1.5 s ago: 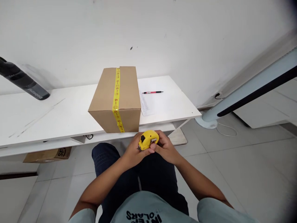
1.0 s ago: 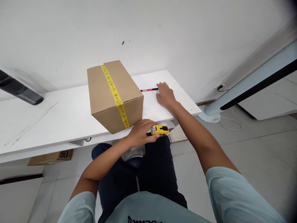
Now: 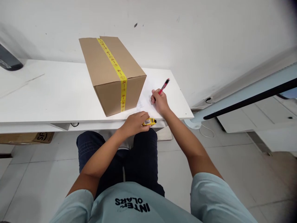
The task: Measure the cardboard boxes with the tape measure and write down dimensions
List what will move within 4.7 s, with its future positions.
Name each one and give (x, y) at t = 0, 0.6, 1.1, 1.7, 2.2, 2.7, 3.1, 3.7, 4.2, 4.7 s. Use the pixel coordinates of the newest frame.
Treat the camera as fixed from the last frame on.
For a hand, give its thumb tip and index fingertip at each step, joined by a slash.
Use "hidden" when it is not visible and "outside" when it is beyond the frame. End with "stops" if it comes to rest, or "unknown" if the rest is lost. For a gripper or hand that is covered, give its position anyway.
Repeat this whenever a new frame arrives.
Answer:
yellow tape measure: (149, 122) (145, 123) (146, 125) (146, 126) (147, 126) (146, 126) (146, 126) (147, 126) (146, 126) (143, 167)
red and black pen: (162, 89) (161, 98) (155, 101) (153, 101) (155, 101) (155, 100) (155, 101) (156, 99) (155, 100) (148, 104)
left hand: (149, 126)/(148, 121) (145, 128)/(143, 124) (146, 128)/(146, 124) (146, 129)/(147, 124) (146, 129)/(146, 124) (146, 129)/(146, 125) (147, 129)/(146, 124) (146, 128)/(146, 124) (147, 129)/(146, 124) (139, 179)/(141, 160)
right hand: (151, 89)/(156, 97) (156, 88)/(144, 95) (140, 99)/(147, 108) (139, 101)/(145, 109) (141, 101)/(146, 108) (142, 101)/(148, 108) (142, 100)/(148, 108) (143, 99)/(148, 107) (144, 100)/(149, 108) (148, 100)/(145, 96)

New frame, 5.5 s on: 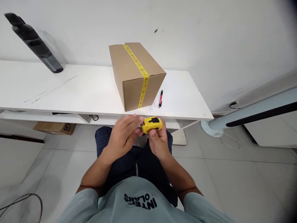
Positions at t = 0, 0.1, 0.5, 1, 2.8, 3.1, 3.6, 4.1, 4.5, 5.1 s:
cardboard box with yellow tape: (137, 76) (137, 76) (137, 76) (137, 76) (118, 88) (121, 89) stops
yellow tape measure: (152, 125) (150, 128) (145, 128) (150, 127) (145, 122) (147, 127) (173, 95) (158, 87) (159, 87) (164, 102)
left hand: (137, 132)/(144, 120) (135, 134)/(146, 125) (135, 135)/(142, 130) (136, 137)/(134, 115) (112, 114)/(92, 97) (126, 144)/(115, 123) (77, 101)/(74, 97) (88, 104)/(93, 91) (98, 104)/(93, 93) (104, 108)/(102, 102)
right hand: (149, 131)/(150, 119) (149, 133)/(148, 118) (144, 132)/(145, 120) (157, 121)/(150, 116) (142, 113)/(140, 102) (150, 121)/(145, 113) (173, 96)/(177, 87) (154, 90)/(160, 77) (157, 90)/(161, 77) (165, 99)/(168, 89)

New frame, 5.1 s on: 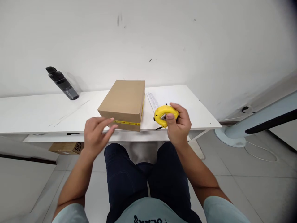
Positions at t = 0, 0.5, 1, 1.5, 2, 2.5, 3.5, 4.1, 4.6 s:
cardboard box with yellow tape: (123, 105) (123, 105) (120, 100) (132, 108) stops
yellow tape measure: (166, 115) (158, 136) (160, 137) (176, 133) (152, 136) (178, 92) (172, 94) (179, 125) (158, 141)
left hand: (115, 125)/(113, 120) (154, 151)/(151, 135) (135, 109)/(129, 99) (110, 123)/(114, 113) (137, 144)/(142, 144) (91, 118)/(88, 117) (103, 120)/(99, 118) (123, 140)/(122, 142) (153, 151)/(153, 146)
right hand: (165, 113)/(168, 104) (159, 135)/(155, 133) (158, 136)/(158, 134) (172, 134)/(174, 129) (147, 142)/(156, 129) (172, 96)/(178, 84) (168, 96)/(171, 85) (175, 124)/(181, 116) (154, 142)/(157, 128)

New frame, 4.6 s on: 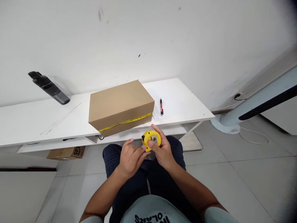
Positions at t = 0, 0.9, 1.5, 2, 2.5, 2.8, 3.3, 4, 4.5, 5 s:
yellow tape measure: (151, 140) (169, 113) (163, 84) (151, 75) (147, 117) (143, 118) (151, 115) (141, 117) (141, 113) (146, 113)
left hand: (147, 151)/(146, 146) (102, 152)/(93, 126) (117, 141)/(92, 126) (123, 132)/(100, 123) (133, 139)/(140, 133) (120, 125)/(119, 119) (84, 102)/(88, 99) (87, 112)/(97, 104) (93, 108)/(98, 105) (100, 102)/(94, 100)
right hand: (147, 141)/(150, 126) (165, 111)/(159, 103) (158, 79)/(163, 83) (145, 70)/(153, 73) (140, 121)/(146, 97) (133, 127)/(148, 95) (139, 122)/(151, 104) (131, 123)/(138, 108) (133, 120)/(141, 103) (136, 120)/(145, 102)

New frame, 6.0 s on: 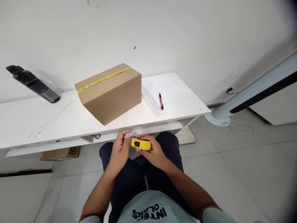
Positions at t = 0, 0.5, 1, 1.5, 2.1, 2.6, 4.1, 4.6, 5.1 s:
yellow tape measure: (141, 144) (149, 152) (154, 108) (138, 95) (140, 95) (140, 96) stops
red and black pen: (161, 102) (161, 102) (161, 102) (174, 100) (160, 100) (161, 101) stops
left hand: (130, 134)/(132, 132) (153, 151)/(147, 146) (160, 109)/(157, 97) (142, 91)/(142, 88) (143, 89)/(141, 90) (146, 89)/(143, 95) (147, 92)/(143, 93) stops
right hand: (137, 150)/(140, 140) (146, 158)/(148, 147) (177, 100)/(173, 90) (163, 96)/(161, 94) (150, 107)/(151, 109) (151, 108)/(151, 110) stops

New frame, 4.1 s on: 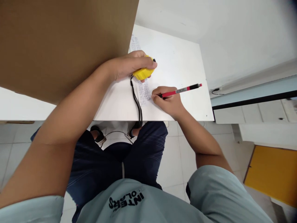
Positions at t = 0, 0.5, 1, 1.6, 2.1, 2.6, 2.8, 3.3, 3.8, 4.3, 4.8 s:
yellow tape measure: (144, 70) (143, 70) (144, 72) (146, 86) (104, 167) (142, 172) (150, 155) (164, 150) (128, 111) (45, 31) (39, 19)
red and black pen: (176, 92) (176, 90) (178, 90) (156, 88) (149, 79) stops
left hand: (158, 66)/(149, 63) (157, 67)/(149, 64) (157, 68)/(149, 64) (166, 65)/(146, 71) (75, 123)/(81, 154) (124, 187)/(127, 162) (137, 173)/(137, 160) unknown
right hand: (154, 97)/(153, 101) (154, 97)/(154, 100) (155, 97)/(155, 100) (160, 81)/(155, 77) (121, 172)/(127, 143) (156, 172)/(140, 152) (167, 149)/(146, 147) (153, 159)/(162, 135) (91, 156)/(135, 112) unknown

